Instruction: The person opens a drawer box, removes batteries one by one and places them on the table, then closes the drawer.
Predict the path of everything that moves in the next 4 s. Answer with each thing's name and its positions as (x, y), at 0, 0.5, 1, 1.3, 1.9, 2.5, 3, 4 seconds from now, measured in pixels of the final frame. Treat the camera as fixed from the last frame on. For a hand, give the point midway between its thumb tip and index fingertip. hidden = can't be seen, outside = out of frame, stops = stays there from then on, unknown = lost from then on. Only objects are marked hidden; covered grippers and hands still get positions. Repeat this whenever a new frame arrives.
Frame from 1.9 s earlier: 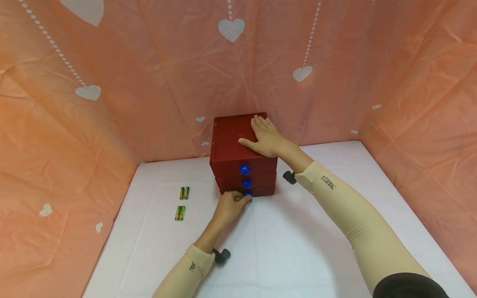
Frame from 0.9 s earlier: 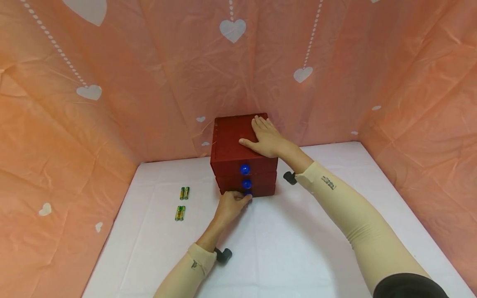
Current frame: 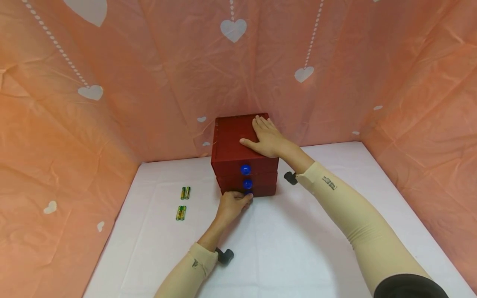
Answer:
red drawer with blue knob: (252, 190) (252, 190) (251, 191) (250, 193) (250, 196) (250, 200) (251, 203) (252, 209)
left hand: (248, 199) (250, 199) (250, 201) (250, 204) (251, 210) (251, 216) (251, 223) (253, 236)

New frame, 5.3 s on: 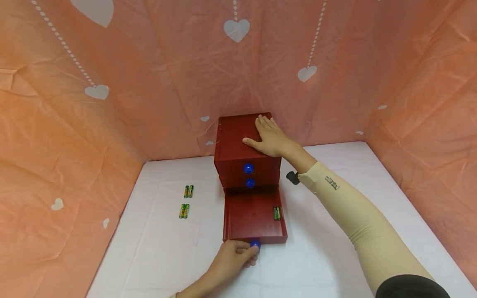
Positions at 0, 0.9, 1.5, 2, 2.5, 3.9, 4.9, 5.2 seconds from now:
left hand: (255, 253) (251, 253) (254, 228) (262, 214) (269, 213) (273, 214) stops

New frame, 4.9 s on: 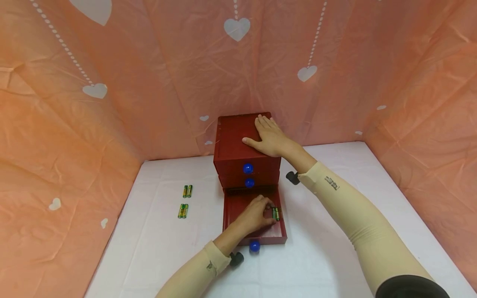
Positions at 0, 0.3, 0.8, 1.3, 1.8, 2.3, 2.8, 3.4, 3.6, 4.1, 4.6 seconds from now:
green and black battery: (274, 214) (273, 214) (268, 215) (255, 212) (242, 213) (231, 215) (216, 216) (196, 219) (192, 220) (182, 224) (177, 227)
left hand: (272, 215) (271, 216) (266, 217) (253, 214) (239, 214) (229, 216) (214, 217) (194, 221) (189, 221) (179, 225) (176, 230)

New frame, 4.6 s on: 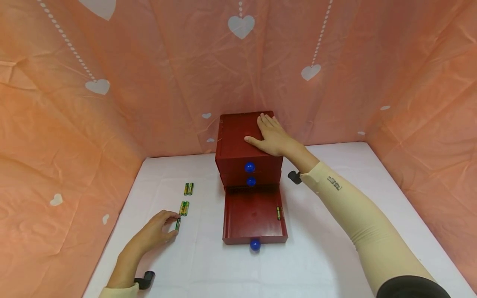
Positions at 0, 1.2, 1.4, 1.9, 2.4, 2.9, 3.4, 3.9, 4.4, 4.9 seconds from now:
left hand: (176, 227) (176, 227) (175, 224) (190, 211) (213, 204) (234, 204) (253, 206) (264, 209) (273, 212) (275, 213)

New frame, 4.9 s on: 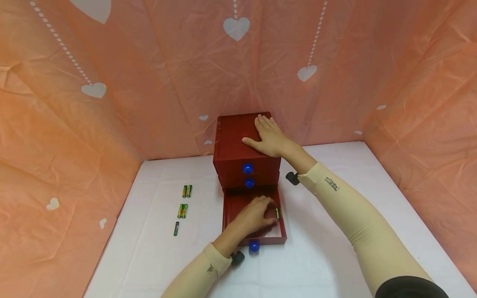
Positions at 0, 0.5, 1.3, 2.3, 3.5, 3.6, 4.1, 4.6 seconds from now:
green and yellow battery: (277, 214) (277, 214) (277, 214) (267, 214) (241, 211) (239, 211) (225, 214) (209, 217)
left hand: (273, 214) (274, 215) (273, 215) (265, 215) (239, 212) (236, 213) (222, 215) (206, 218)

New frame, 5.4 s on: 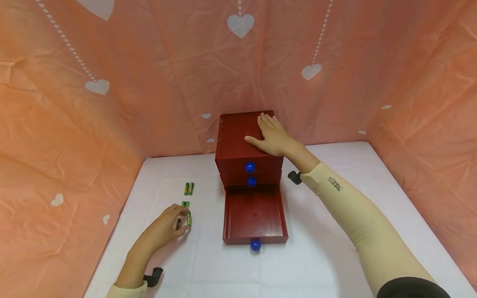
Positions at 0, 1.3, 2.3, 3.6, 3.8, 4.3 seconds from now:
green and yellow battery: (189, 219) (181, 226) stops
left hand: (185, 221) (179, 227) (179, 228) (210, 243) (213, 249) (224, 259)

